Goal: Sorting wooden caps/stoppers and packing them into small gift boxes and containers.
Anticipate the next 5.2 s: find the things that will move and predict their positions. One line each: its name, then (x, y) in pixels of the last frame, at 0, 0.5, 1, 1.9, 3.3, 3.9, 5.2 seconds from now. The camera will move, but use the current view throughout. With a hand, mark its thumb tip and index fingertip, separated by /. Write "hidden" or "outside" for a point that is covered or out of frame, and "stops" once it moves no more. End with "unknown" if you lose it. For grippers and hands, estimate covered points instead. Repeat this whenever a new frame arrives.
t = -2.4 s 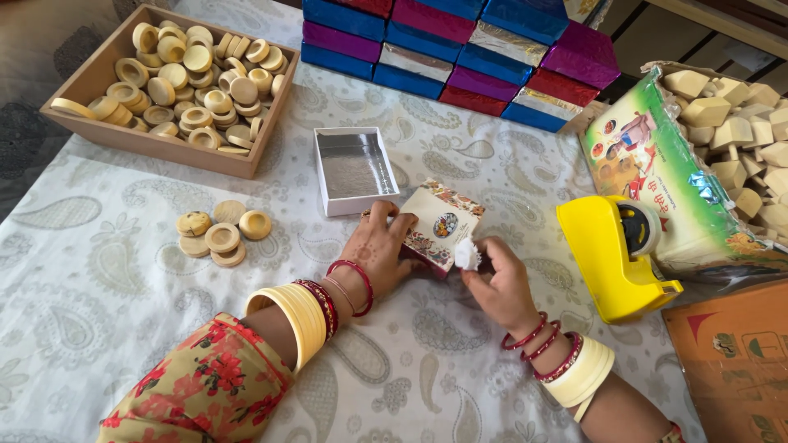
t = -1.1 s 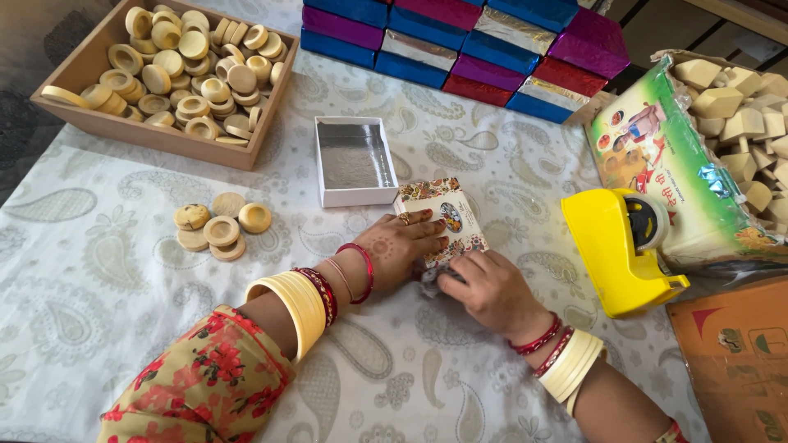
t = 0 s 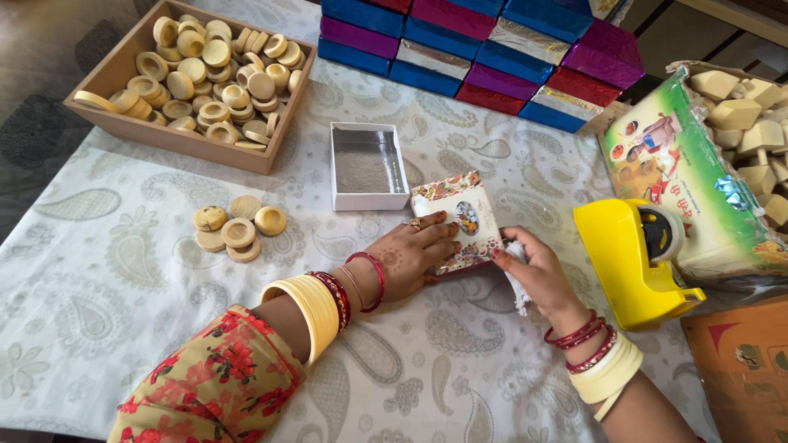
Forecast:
printed box lid: (458, 221) (536, 179) (543, 180) stops
white foil-lined box base: (368, 165) (355, 156) (445, 220) (485, 209) (489, 201) stops
small white cloth: (517, 273) (556, 228) (521, 258) (523, 249) hidden hidden (458, 288)
left hand: (435, 283)/(458, 247) (401, 224)/(401, 177) (421, 264)/(409, 259) (279, 98)/(277, 77) (271, 85)/(282, 66) (261, 68)/(231, 32) (384, 238)/(376, 226)
right hand: (493, 256)/(488, 243) (544, 216)/(560, 198) (508, 244)/(499, 229) (503, 248)/(515, 239) (466, 307)/(449, 283) (475, 306)/(452, 290) (459, 298)/(447, 280)

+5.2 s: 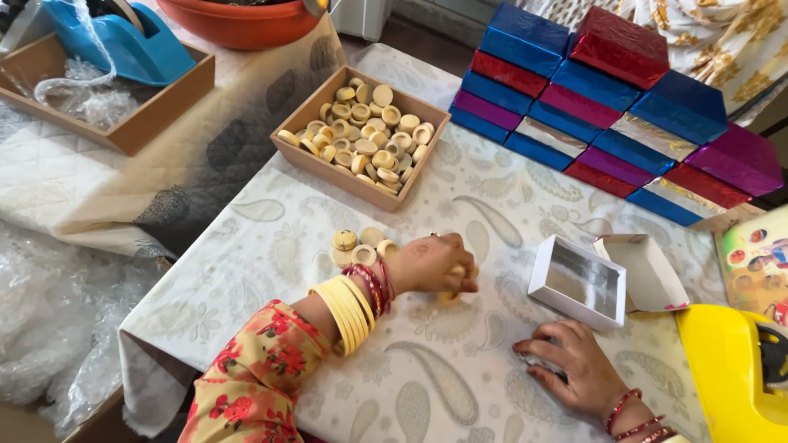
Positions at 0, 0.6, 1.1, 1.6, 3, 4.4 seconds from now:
small white cloth: (529, 359) (453, 258) (480, 265) (466, 282) stops
round wooden cap: hidden (437, 269) (472, 284) hidden (454, 284) (439, 281)
left hand: (471, 293)/(466, 280) (433, 281)/(441, 254) (448, 289)/(452, 262) (455, 296)/(459, 263) (454, 296)/(457, 262) (440, 294)/(445, 264)
right hand: (529, 370)/(520, 348) (467, 261)/(454, 229) (483, 273)/(479, 256) (474, 290)/(468, 270) (469, 287)/(470, 271) (479, 290)/(468, 277)

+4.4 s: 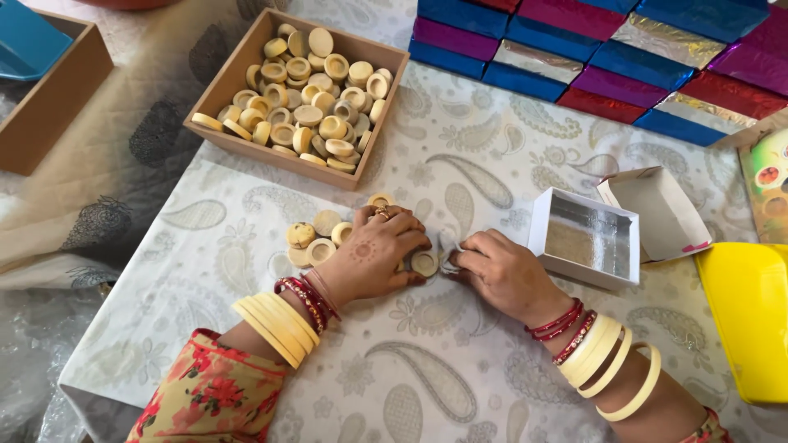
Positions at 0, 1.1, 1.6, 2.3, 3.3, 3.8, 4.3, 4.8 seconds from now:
small white cloth: (451, 258) (432, 279) (434, 283) (433, 274) (426, 275) (450, 280) (422, 283) (458, 253)
round wooden cap: (424, 262) (462, 236) stops
left hand: (423, 282)/(425, 246) (421, 290)/(433, 259) (426, 300)/(433, 262) (418, 291)/(429, 256) (416, 283)/(431, 241) (382, 232)/(402, 216) (400, 253)/(408, 239) (395, 282)/(398, 252)
right hand: (468, 271)/(454, 258) (453, 293)/(439, 280) (456, 295)/(434, 284) (452, 288)/(440, 269) (451, 285)/(434, 267) (457, 289)/(447, 278) (447, 305)/(424, 295) (478, 261)/(459, 243)

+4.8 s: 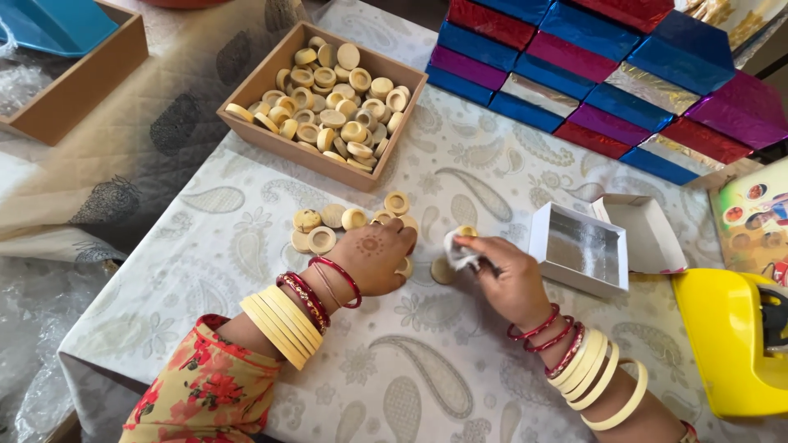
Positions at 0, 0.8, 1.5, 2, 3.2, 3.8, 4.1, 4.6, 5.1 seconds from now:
small white cloth: (461, 252) (471, 262) (430, 284) (426, 303) (451, 284) (436, 284) (458, 281) (440, 282) (494, 256)
round wooden cap: (404, 267) (434, 286) hidden hidden hidden hidden hidden hidden (453, 273)
left hand: (401, 276)/(404, 249) (421, 308)/(442, 262) (425, 308)/(439, 263) (414, 319)/(444, 269) (431, 308)/(434, 267) (428, 307)/(440, 264) (429, 305)/(439, 260) (431, 298)/(437, 262) (444, 289)/(452, 261)
right hand: (478, 261)/(463, 243) (477, 270)/(480, 245) (457, 292)/(446, 282) (449, 311)/(422, 298) (450, 291)/(450, 278) (459, 291)/(443, 281) (453, 294)/(454, 276) (462, 285)/(449, 277) (498, 249)/(487, 238)

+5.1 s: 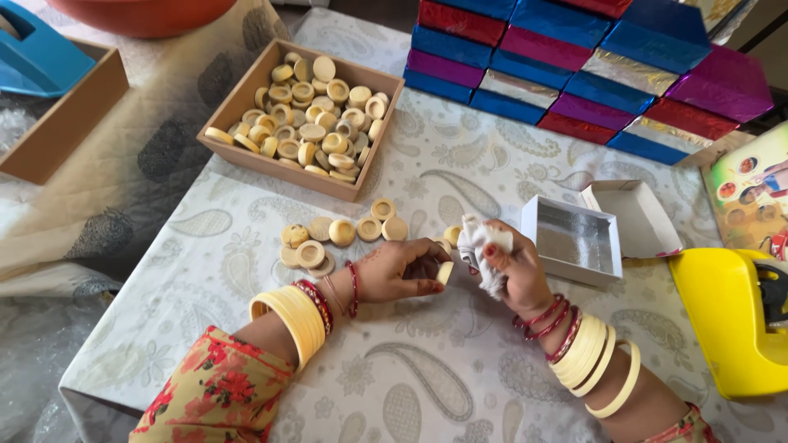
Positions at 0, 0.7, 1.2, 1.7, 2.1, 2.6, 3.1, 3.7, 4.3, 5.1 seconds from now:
small white cloth: (485, 252) (450, 259) (454, 250) (450, 259) (457, 260) (470, 291) (453, 264) (443, 248) (440, 256) (456, 267)
round wooden cap: (445, 273) (441, 253) (441, 249) (443, 248) (438, 260) (448, 258) (439, 258) (433, 241) (433, 248) (427, 249)
left hand: (438, 290)/(445, 261) (435, 269)/(445, 242) (428, 258)/(436, 234) (432, 251)/(447, 239) (432, 262)/(445, 241) (443, 270)/(459, 239) (427, 251)/(445, 243) (418, 248)/(430, 230) (419, 267)/(426, 249) (423, 258)/(416, 245)
right hand: (488, 246)/(477, 235) (456, 265)/(452, 251) (454, 269)/(447, 247) (456, 267)/(461, 259) (465, 278)/(456, 270) (460, 271)/(451, 260) (463, 271)/(457, 256) (463, 258)/(456, 235) (464, 265)/(455, 233) (450, 258)/(436, 244)

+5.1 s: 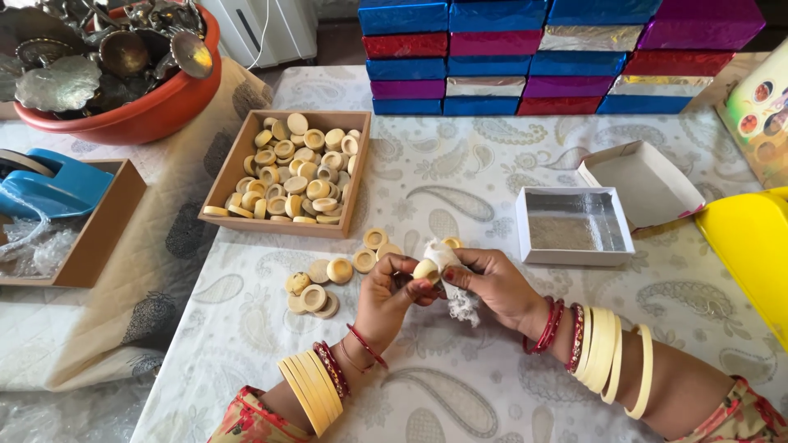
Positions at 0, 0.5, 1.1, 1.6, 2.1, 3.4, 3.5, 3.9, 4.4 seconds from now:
small white cloth: (456, 283) (443, 285) (511, 366) (505, 363) (512, 364) (524, 367) stops
round wooden cap: hidden hidden (429, 266) (451, 245) (474, 224) (592, 214) stops
round wooden cap: (425, 271) (421, 275) (415, 281) (422, 241) (467, 218) (560, 212) (561, 217) (534, 238) (534, 238)
left hand: (423, 280)/(416, 269) (416, 280)/(418, 268) (431, 297)/(421, 262) (441, 257)/(430, 233) (487, 237)/(476, 209) (588, 232)/(566, 205) (590, 239)/(570, 208) (565, 229)/(552, 226) (577, 229)/(559, 224)
right hand: (446, 276)/(432, 264) (435, 291)/(425, 279) (519, 370)/(507, 355) (522, 371)/(504, 354) (525, 370)/(510, 353) (537, 374)/(517, 355) stops

